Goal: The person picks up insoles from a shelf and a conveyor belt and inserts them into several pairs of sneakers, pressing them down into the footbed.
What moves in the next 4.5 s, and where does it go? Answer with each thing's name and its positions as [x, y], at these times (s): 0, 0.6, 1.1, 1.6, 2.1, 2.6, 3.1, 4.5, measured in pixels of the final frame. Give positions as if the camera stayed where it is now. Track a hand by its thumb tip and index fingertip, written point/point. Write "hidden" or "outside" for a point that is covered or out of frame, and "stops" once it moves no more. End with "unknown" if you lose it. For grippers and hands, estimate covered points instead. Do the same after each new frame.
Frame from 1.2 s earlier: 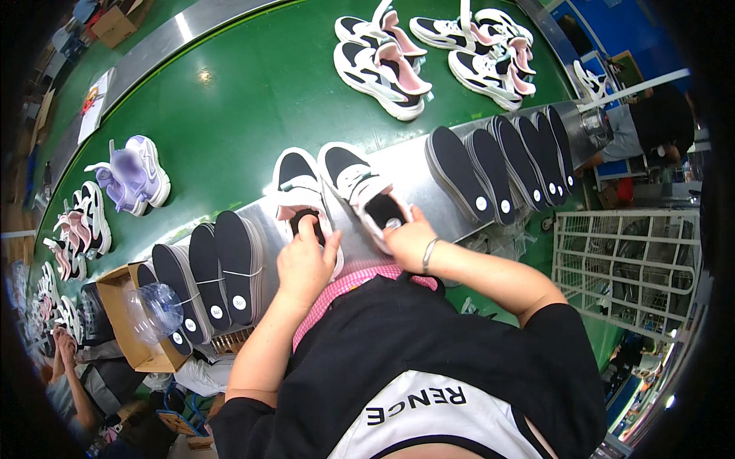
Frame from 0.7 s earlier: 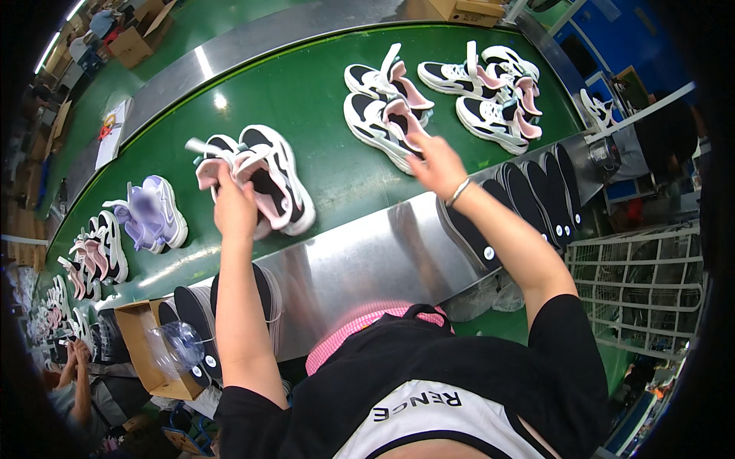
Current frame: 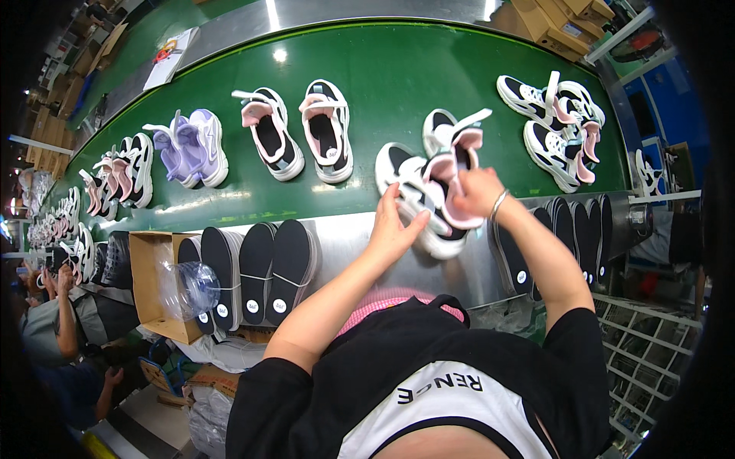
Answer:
black and white sneaker with pink lining: [420, 201] [414, 230] [418, 233] [412, 233] [416, 232] [425, 234] [425, 232] [419, 236]
black and white sneaker with pink lining: [455, 149] [485, 277] [485, 277] [485, 277] [485, 277] [485, 277] [485, 277] [528, 263]
black insole: hidden [542, 243] [539, 226] [432, 245] [433, 238] [439, 236] [443, 231] [419, 250]
left hand: [423, 218]/[397, 189] [415, 206]/[412, 201] [422, 216]/[415, 204] [417, 222]/[409, 209] [423, 242]/[416, 214] [427, 248]/[425, 220] [433, 249]/[433, 219] [415, 223]/[410, 210]
right hand: [459, 198]/[463, 190] [503, 253]/[514, 240] [533, 253]/[539, 250] [450, 279]/[450, 276] [440, 274]/[447, 265] [443, 270]/[448, 268] [445, 272]/[441, 259] [502, 285]/[509, 270]

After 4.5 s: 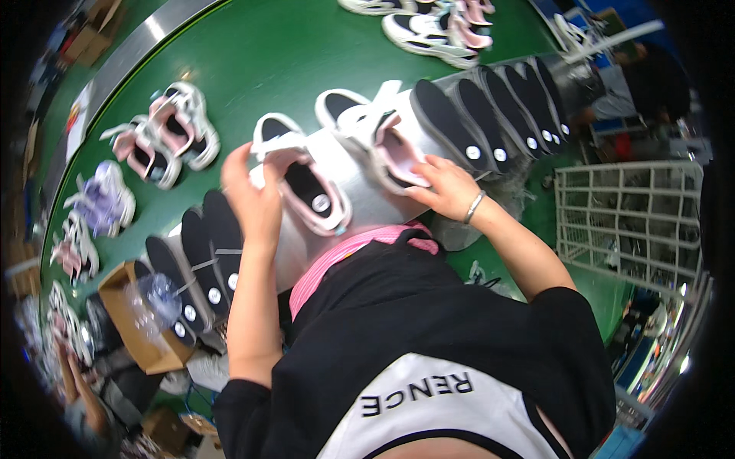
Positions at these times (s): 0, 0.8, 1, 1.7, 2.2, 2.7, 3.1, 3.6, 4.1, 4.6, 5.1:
black and white sneaker with pink lining: [300, 174] [317, 153] stops
black and white sneaker with pink lining: [373, 139] [383, 140] [386, 145] [380, 142] [383, 135] [394, 134] [408, 134] [402, 122] [404, 122] [416, 121] [429, 110]
black insole: [308, 188] [332, 175] stops
black insole: [448, 123] [483, 166] [430, 176] [401, 146] [404, 141] [413, 149] [413, 160] [409, 147] [408, 142] [424, 150] [424, 147]
left hand: [266, 163]/[257, 153] [374, 118]/[357, 115] [381, 126]/[367, 121] [381, 129]/[365, 125] [386, 127]/[372, 123] [387, 125]/[372, 121] [377, 144]/[367, 134] [386, 134]/[377, 126] [391, 130]/[378, 118] [393, 125]/[380, 115] [404, 128]/[386, 110]
right hand: [415, 186]/[420, 167] [476, 157]/[478, 166] [427, 176]/[435, 177] [409, 169]/[411, 165] [410, 164]/[409, 158] [441, 184]/[436, 176] [449, 137]/[438, 126] [428, 170]/[422, 164] [412, 163]/[414, 159] [432, 136]/[423, 132] [450, 185]/[440, 178]

